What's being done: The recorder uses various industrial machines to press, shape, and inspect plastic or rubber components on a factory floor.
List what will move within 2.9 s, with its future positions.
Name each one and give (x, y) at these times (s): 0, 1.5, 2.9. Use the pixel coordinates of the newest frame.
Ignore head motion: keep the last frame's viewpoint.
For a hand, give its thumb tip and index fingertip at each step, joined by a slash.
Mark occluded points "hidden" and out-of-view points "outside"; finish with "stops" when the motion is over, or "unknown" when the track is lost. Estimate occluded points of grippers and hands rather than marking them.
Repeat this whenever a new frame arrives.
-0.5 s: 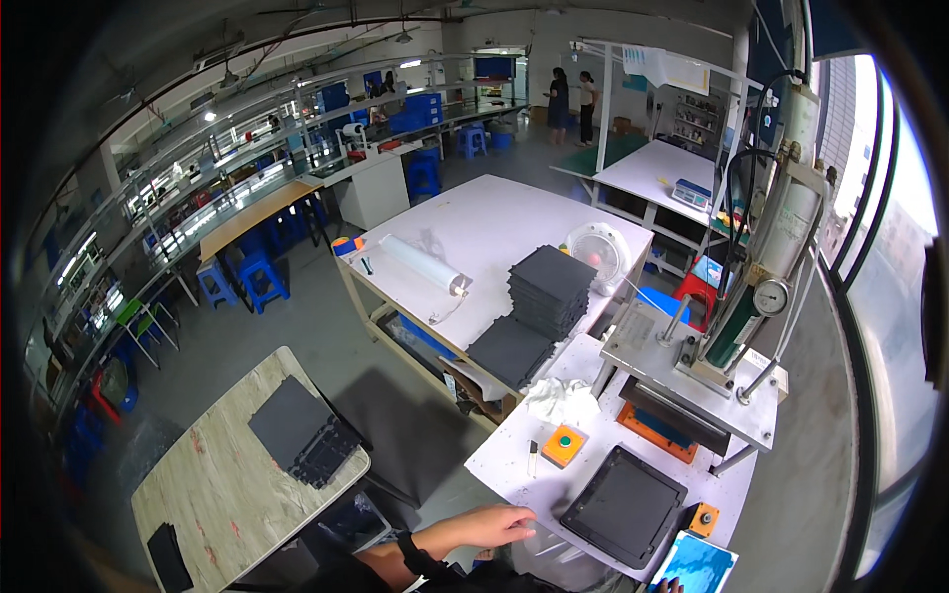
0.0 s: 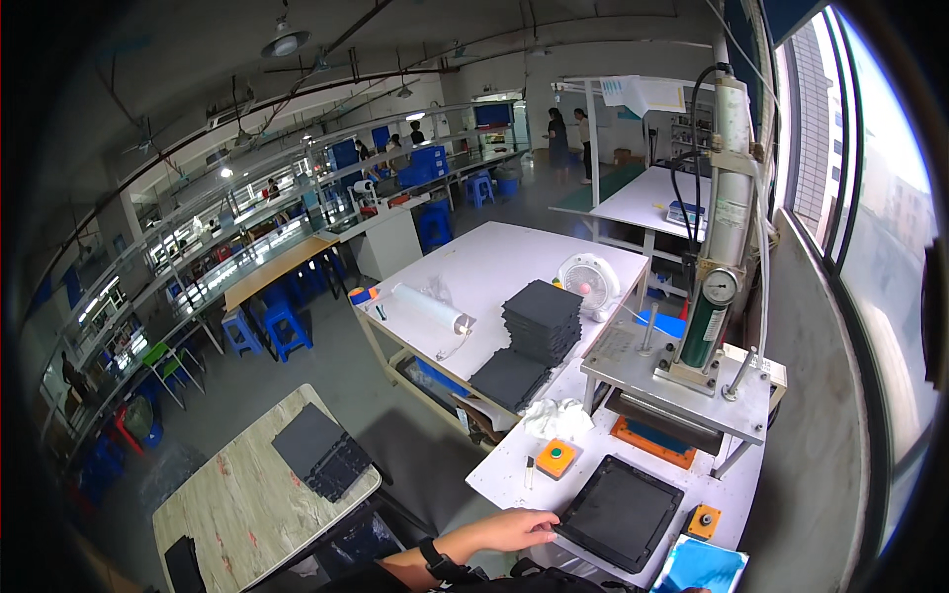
blue film sheet with clear backing: (700, 569) (576, 477) (550, 485)
left hand: (553, 537)/(557, 523) (612, 506)/(619, 498) (572, 525)/(575, 522)
right hand: (678, 592)/(681, 592) (588, 534)/(613, 488) (578, 508)/(578, 509)

